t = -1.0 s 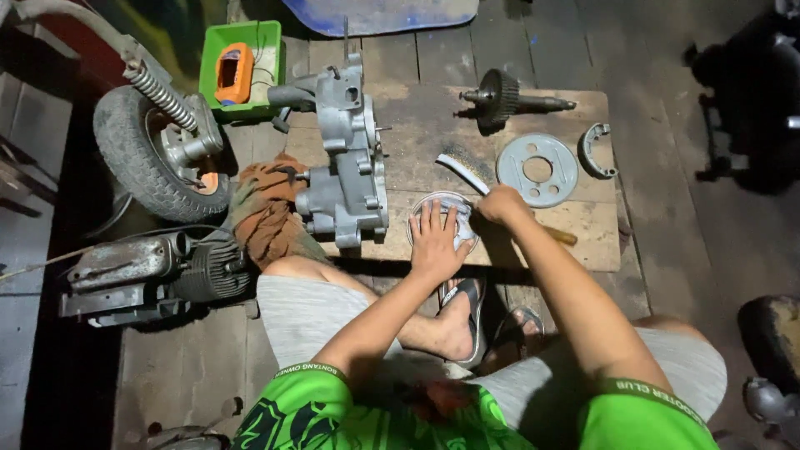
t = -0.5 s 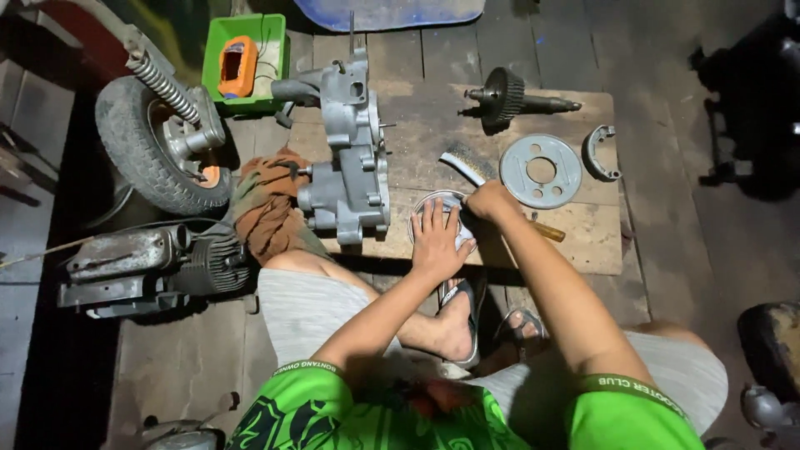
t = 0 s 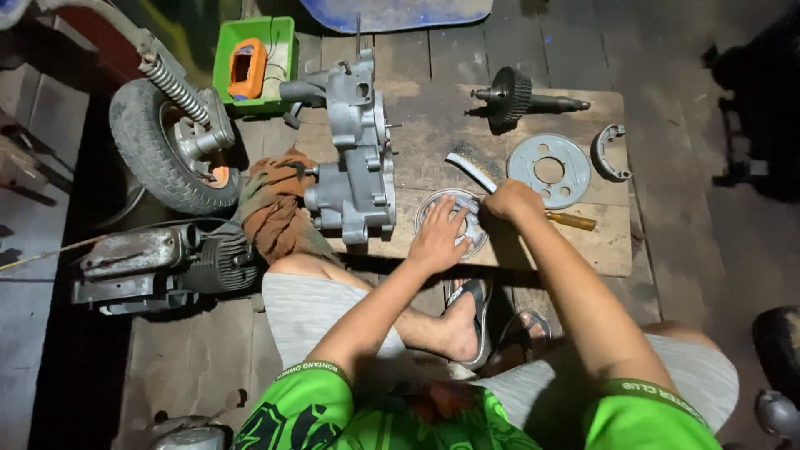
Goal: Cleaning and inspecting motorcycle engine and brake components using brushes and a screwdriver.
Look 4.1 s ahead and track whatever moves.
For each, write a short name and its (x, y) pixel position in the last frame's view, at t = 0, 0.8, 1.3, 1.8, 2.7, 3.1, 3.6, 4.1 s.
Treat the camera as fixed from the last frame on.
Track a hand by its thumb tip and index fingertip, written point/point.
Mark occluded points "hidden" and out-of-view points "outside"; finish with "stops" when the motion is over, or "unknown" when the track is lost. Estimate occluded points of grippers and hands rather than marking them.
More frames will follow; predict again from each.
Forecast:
yellow-handled screwdriver: (562, 219) (561, 220) (549, 216) (555, 209) (548, 197) (540, 180) (548, 172) hidden
left hand: (471, 240)/(466, 209) (467, 244)/(468, 210) (467, 244)/(467, 211) (467, 244)/(467, 211) (466, 242)/(465, 211) (466, 243)/(464, 212) (465, 242)/(465, 210) (446, 236)/(467, 216)
right hand: (485, 198)/(501, 199) (486, 200)/(500, 201) (478, 196)/(493, 197) (478, 195)/(493, 196) (475, 191)/(489, 188) (468, 186)/(482, 181) (471, 185)/(482, 178) (485, 190)/(494, 187)

